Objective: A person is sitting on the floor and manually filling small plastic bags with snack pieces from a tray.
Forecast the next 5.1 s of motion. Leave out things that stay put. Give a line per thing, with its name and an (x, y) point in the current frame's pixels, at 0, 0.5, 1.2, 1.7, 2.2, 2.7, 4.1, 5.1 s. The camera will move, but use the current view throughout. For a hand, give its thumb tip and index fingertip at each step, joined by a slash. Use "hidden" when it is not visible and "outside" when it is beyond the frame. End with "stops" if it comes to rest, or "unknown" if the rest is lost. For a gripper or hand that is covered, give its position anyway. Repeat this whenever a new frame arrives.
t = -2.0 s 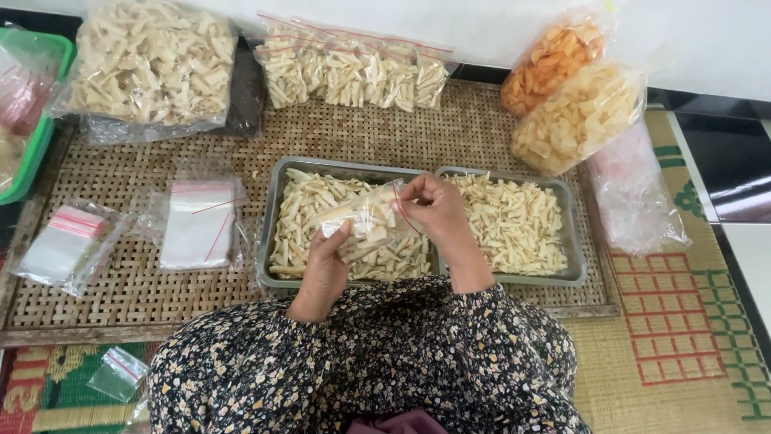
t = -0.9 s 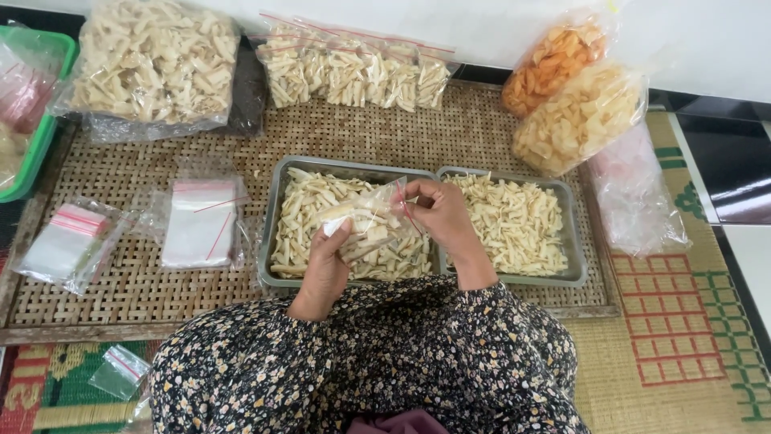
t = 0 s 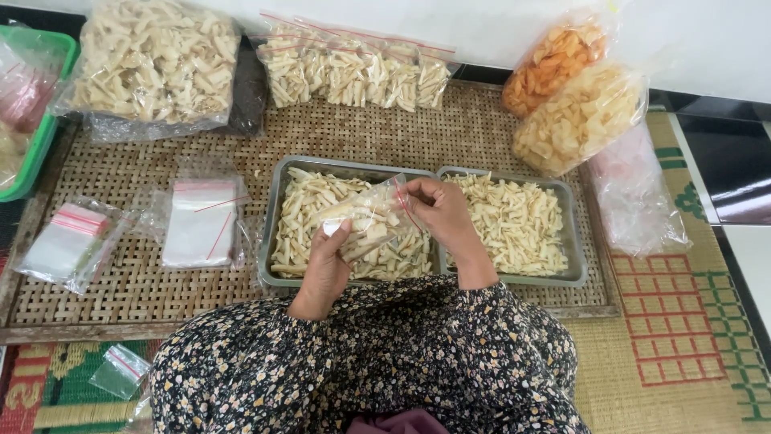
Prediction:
small clear zip bag of snack sticks: (365, 218) (366, 217) (361, 209) (349, 211) (349, 211) (355, 208) (368, 222) (365, 215)
left hand: (346, 221)/(348, 221) (355, 229)/(348, 222) (350, 227)/(338, 215) (340, 225)/(329, 210) (335, 230)/(324, 220) (345, 228)/(334, 216) (365, 237)/(357, 223) (359, 229)/(352, 228)
right hand: (398, 199)/(396, 196) (402, 198)/(398, 197) (413, 179)/(410, 181) (374, 267)/(367, 248) (394, 256)/(382, 237) (429, 179)/(430, 175) (405, 212)/(405, 195) (404, 202)/(407, 196)

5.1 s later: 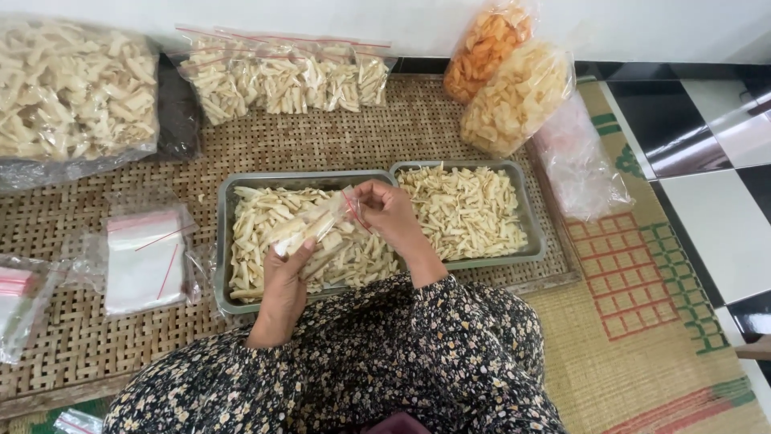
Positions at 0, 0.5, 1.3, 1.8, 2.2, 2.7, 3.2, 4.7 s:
left hand: (309, 240)/(302, 240) (291, 235)/(286, 233) (299, 235)/(288, 226) (316, 243)/(304, 233) (316, 246)/(303, 233) (315, 243)/(303, 231) (315, 248)/(304, 232) (320, 248)/(307, 230)
right hand: (351, 206)/(353, 200) (361, 249)/(368, 233) (366, 188)/(369, 184) (355, 203)/(360, 194) (353, 213)/(355, 204) (345, 211)/(349, 204) (345, 210)/(350, 206) (360, 187)/(329, 202)

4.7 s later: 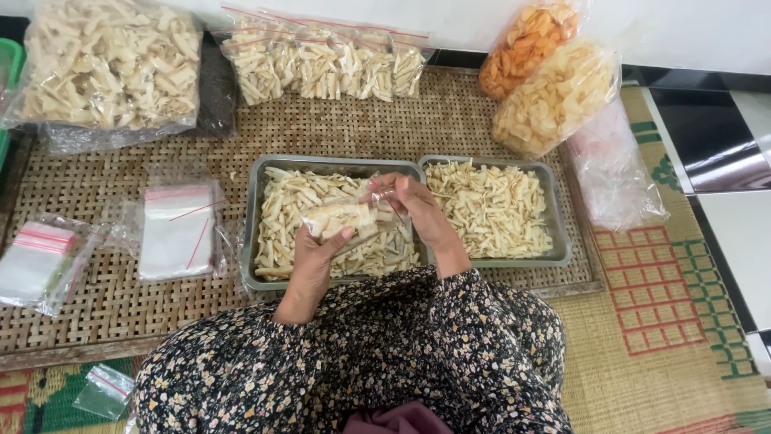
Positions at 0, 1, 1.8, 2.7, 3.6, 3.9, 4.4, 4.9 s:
left hand: (351, 232)/(338, 213) (332, 223)/(319, 207) (353, 220)/(316, 209) (343, 228)/(332, 220) (354, 234)/(342, 212) (366, 238)/(351, 217) (354, 235)/(344, 223) (359, 236)/(346, 221)
right hand: (400, 174)/(365, 187) (378, 232)/(375, 234) (376, 224)/(381, 238) (422, 186)/(416, 186) (417, 205)/(408, 197) (405, 212)/(400, 208) (406, 211)/(400, 191) (394, 215)/(388, 210)

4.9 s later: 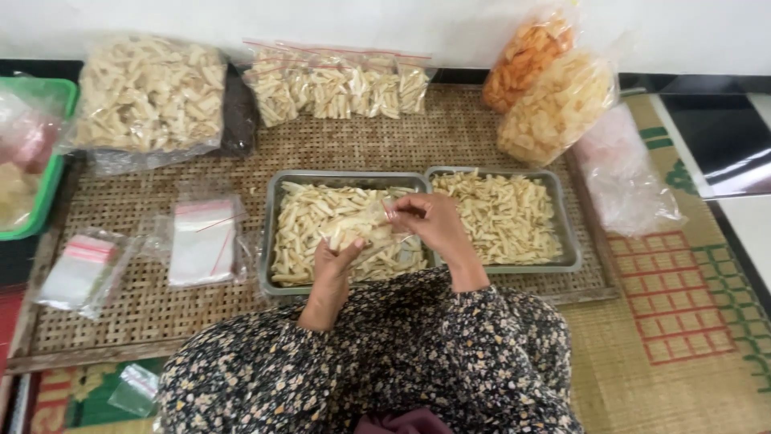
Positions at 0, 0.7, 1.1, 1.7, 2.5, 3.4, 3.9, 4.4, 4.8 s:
left hand: (365, 241)/(354, 228) (361, 237)/(352, 227) (362, 237)/(356, 228) (355, 234)/(340, 234) (346, 228)/(344, 225) (341, 234)/(344, 226) (344, 237)/(343, 236) (345, 230)/(342, 238) (359, 233)/(350, 212)
right hand: (395, 219)/(389, 214) (384, 213)/(382, 198) (382, 215)/(384, 199) (386, 208)/(383, 196) (396, 214)/(401, 202) (384, 222)/(385, 209) (381, 229)/(383, 212) (387, 207)/(391, 206) (397, 199)/(402, 195)

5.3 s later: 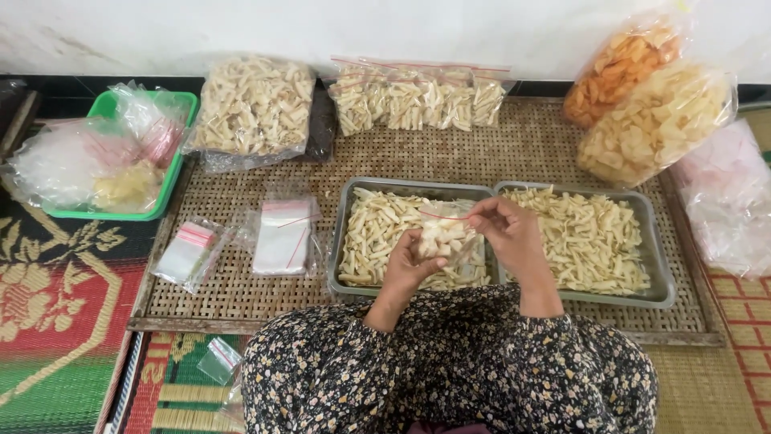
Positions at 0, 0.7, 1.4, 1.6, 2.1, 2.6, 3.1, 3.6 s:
small clear zip bag of snack sticks: (445, 234) (411, 222) (405, 219) (403, 220) (402, 219) (435, 230) (436, 233) (423, 229)
left hand: (446, 262)/(431, 237) (413, 241)/(405, 248) (407, 241)/(389, 228) (404, 239)/(388, 226) (407, 237)/(380, 224) (429, 251)/(418, 233) (435, 254)/(420, 234) (417, 244)/(401, 233)
right hand: (467, 215)/(470, 215) (435, 265)/(440, 243) (440, 262)/(436, 258) (451, 250)/(444, 246) (449, 229)/(448, 228) (467, 203)/(466, 201) (454, 219)/(455, 215) (471, 202)/(467, 192)

